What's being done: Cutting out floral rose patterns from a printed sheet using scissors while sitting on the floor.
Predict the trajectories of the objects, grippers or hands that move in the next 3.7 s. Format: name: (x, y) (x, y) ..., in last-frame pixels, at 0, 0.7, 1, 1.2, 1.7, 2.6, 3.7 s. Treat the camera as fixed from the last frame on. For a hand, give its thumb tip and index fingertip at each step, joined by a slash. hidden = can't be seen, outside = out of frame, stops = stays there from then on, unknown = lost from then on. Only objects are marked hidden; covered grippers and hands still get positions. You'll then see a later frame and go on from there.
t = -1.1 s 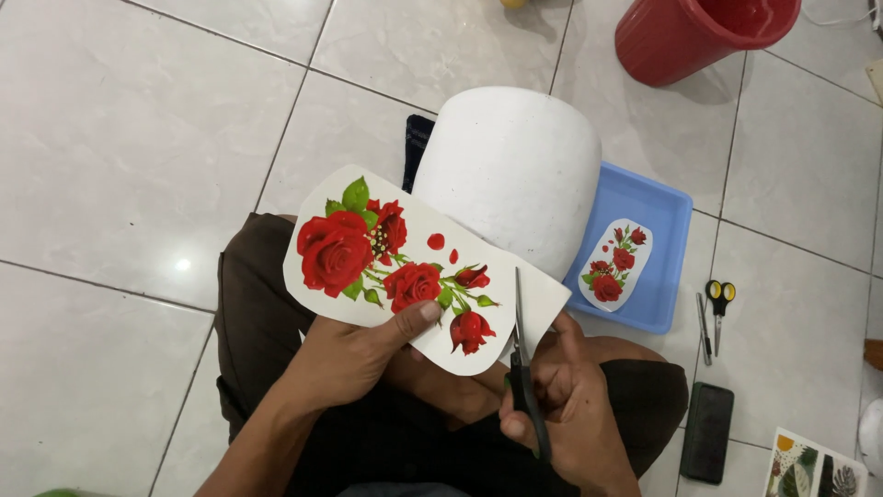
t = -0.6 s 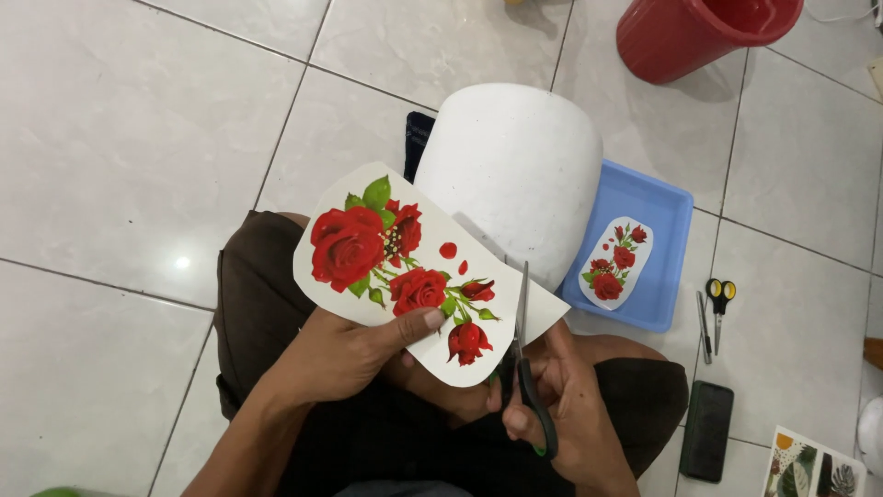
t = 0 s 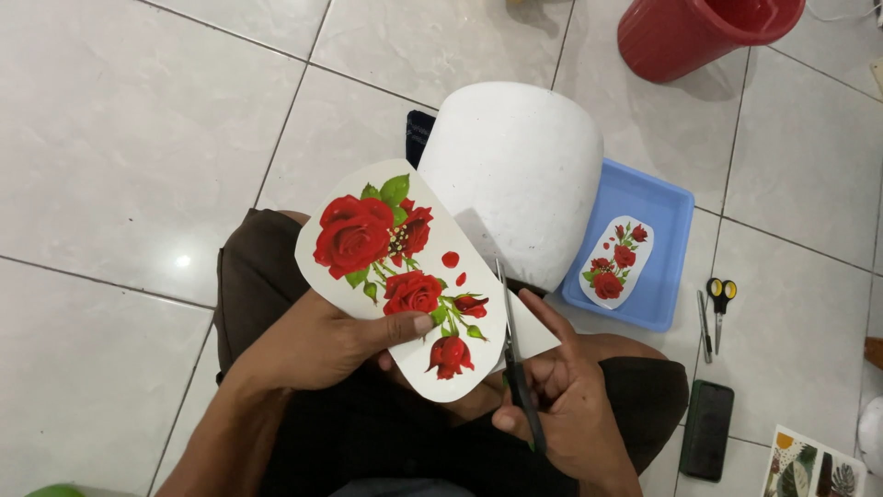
large rose-print paper cutout: (403, 279) (401, 295) (377, 292) (265, 310) (403, 370) (616, 424) (616, 424)
large black and green scissors: (513, 362) (505, 368) (510, 363) (542, 361) (577, 376) (684, 493) hidden
white paper offcut: (530, 331) (509, 342) (464, 374) (464, 374) (464, 374) (464, 374) (854, 182)
left hand: (418, 323)/(426, 303) (409, 341)/(418, 326) (380, 344)/(388, 327) (272, 353)/(274, 326) (421, 434)/(424, 381) (285, 353)/(314, 328) (667, 128)/(652, 131)
right hand: (487, 412)/(530, 295) (482, 423)/(510, 312) (487, 412)/(513, 316) (518, 403)/(539, 326) (547, 414)/(543, 367) (667, 476)/(673, 477) unknown

